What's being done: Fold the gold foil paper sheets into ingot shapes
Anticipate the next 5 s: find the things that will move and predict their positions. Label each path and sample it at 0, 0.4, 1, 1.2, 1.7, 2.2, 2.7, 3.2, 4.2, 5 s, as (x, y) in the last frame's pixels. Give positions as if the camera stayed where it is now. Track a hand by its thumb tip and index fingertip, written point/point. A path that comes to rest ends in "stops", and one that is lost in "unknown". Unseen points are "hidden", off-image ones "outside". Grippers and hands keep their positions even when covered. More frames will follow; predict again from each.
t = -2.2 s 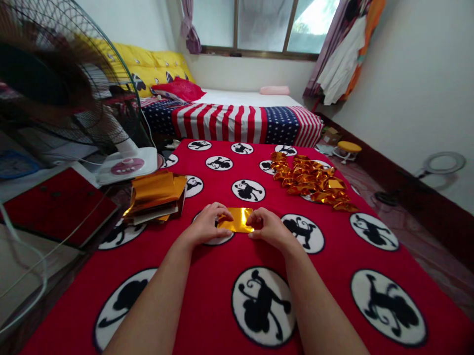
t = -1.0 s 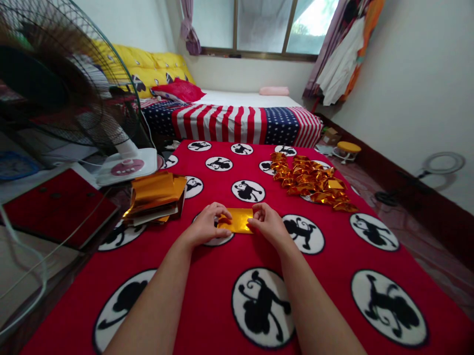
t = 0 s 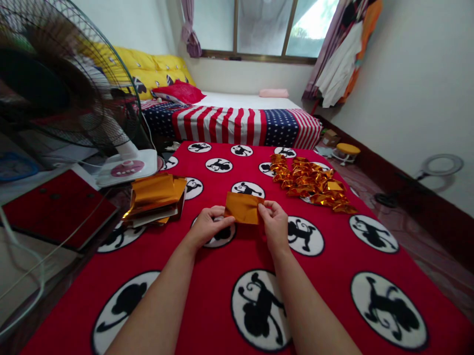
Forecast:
gold foil paper sheet with white back: (243, 208) (237, 207) (238, 218) (237, 214) (231, 210) (238, 212) (238, 206) stops
left hand: (236, 220)/(237, 220) (230, 205)/(227, 211) (230, 213)/(230, 211) (229, 212)/(228, 211) (223, 207)/(222, 206) (221, 221)/(231, 221) (228, 215)/(229, 214) (224, 214)/(223, 219) stops
right hand: (260, 204)/(261, 205) (253, 207)/(252, 206) (253, 212)/(252, 204) (251, 212)/(253, 199) (246, 220)/(242, 212) (255, 220)/(245, 217) (251, 215)/(249, 219) (254, 216)/(252, 219) stops

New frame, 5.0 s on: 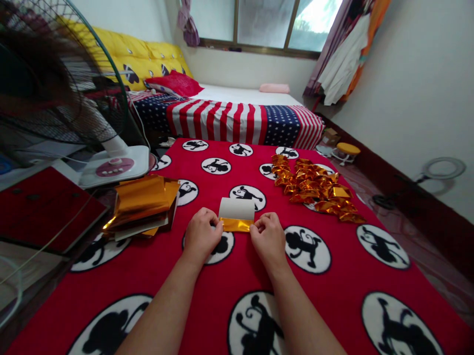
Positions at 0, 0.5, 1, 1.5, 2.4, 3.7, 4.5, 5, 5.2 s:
left hand: (219, 222)/(217, 229) (219, 222)/(217, 228) (219, 221)/(217, 227) (219, 222)/(217, 227) (230, 221)/(225, 224) (226, 224)/(220, 211) (229, 216)/(228, 217) (238, 223)/(235, 226) (239, 227)/(237, 227)
right hand: (257, 226)/(256, 231) (258, 225)/(257, 231) (259, 223)/(256, 229) (258, 223)/(256, 227) (247, 219)/(253, 221) (248, 224)/(257, 218) (245, 222)/(246, 215) (242, 225)/(242, 217) (241, 225)/(241, 220)

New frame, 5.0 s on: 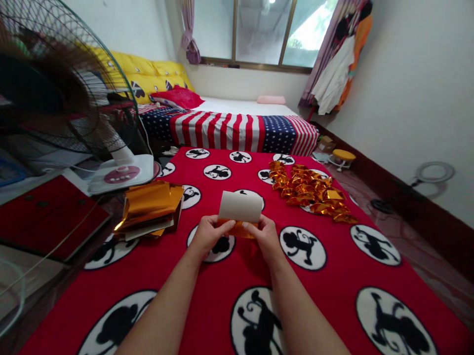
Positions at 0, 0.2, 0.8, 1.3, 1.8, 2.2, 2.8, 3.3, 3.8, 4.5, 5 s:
gold foil paper sheet with white back: (241, 212) (243, 215) (232, 204) (219, 198) (238, 204) (231, 206) (250, 202) (248, 208) (236, 202) (239, 205) (240, 204)
left hand: (238, 223)/(235, 226) (239, 226)/(238, 227) (230, 214)/(229, 218) (220, 210)/(219, 212) (230, 212)/(227, 211) (241, 218)/(235, 230) (224, 211)/(223, 228) (239, 217)/(232, 237) (223, 212)/(221, 232) (228, 214)/(225, 232) (205, 207)/(216, 224)
right hand: (242, 224)/(242, 217) (241, 225)/(241, 221) (235, 220)/(236, 225) (266, 213)/(266, 226) (250, 214)/(247, 227) (244, 218)/(244, 230) (262, 214)/(261, 225) (238, 219)/(242, 238) (269, 210)/(259, 213) (263, 212)/(259, 208) (254, 216)/(253, 215)

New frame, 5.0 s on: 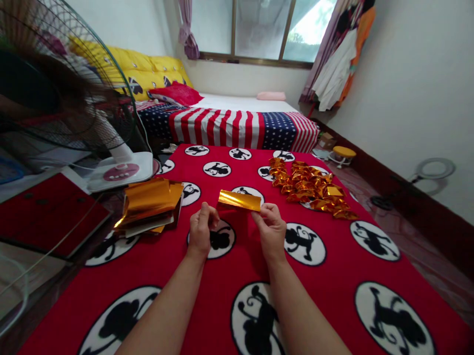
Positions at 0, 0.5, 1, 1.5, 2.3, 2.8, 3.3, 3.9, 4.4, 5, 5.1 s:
gold foil paper sheet with white back: (240, 201) (239, 222) (234, 229) (235, 227) (235, 222) (237, 230) (236, 231) (237, 227) (236, 225) stops
left hand: (205, 204)/(216, 221) (209, 206)/(213, 198) (226, 211)/(227, 206) (228, 214)/(228, 208) (231, 215)/(233, 210) (238, 226)/(239, 217) (235, 221)/(236, 219) (231, 217)/(232, 217) (232, 218)/(226, 200) (232, 220)/(229, 212) (231, 220)/(228, 212)
right hand: (254, 212)/(253, 212) (258, 209)/(257, 210) (249, 217)/(257, 201) (245, 223)/(247, 209) (247, 218)/(246, 210) (239, 227)/(240, 215) (240, 224)/(241, 217) (245, 219)/(246, 216) (246, 222)/(247, 220) (246, 220)/(251, 204) (247, 220)/(251, 203)

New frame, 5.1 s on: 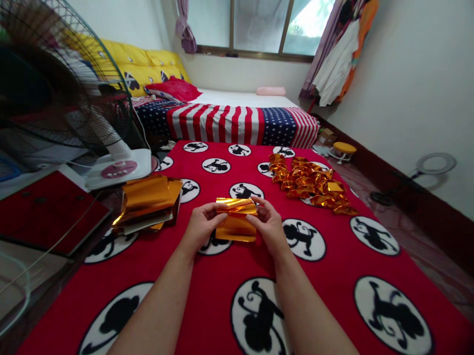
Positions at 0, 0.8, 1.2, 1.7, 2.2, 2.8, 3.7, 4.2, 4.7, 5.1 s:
gold foil paper sheet with white back: (236, 219) (238, 221) (238, 222) (238, 223) (237, 223) (233, 230) stops
left hand: (230, 216)/(228, 208) (231, 216)/(228, 207) (230, 214)/(226, 207) (230, 214)/(226, 209) (227, 213)/(225, 212) (237, 220)/(233, 213) stops
right hand: (247, 216)/(251, 200) (249, 215)/(252, 209) (248, 214)/(253, 211) (248, 215)/(253, 213) (249, 215)/(253, 215) (243, 218)/(249, 218) (244, 218)/(246, 219) stops

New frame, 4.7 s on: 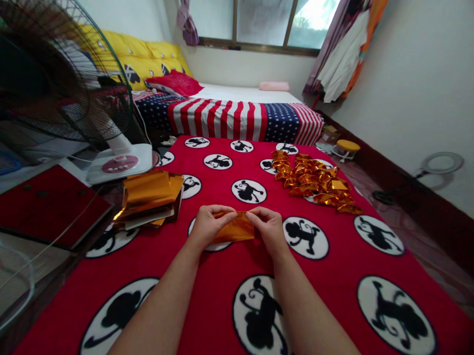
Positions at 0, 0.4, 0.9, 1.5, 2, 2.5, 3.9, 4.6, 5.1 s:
left hand: (238, 214)/(236, 213) (239, 215)/(236, 213) (237, 215)/(234, 214) (242, 220)/(239, 218) (237, 214)/(234, 215) (236, 214)/(235, 215) (237, 215)/(236, 219) (242, 225)/(239, 212) (239, 224)/(236, 206)

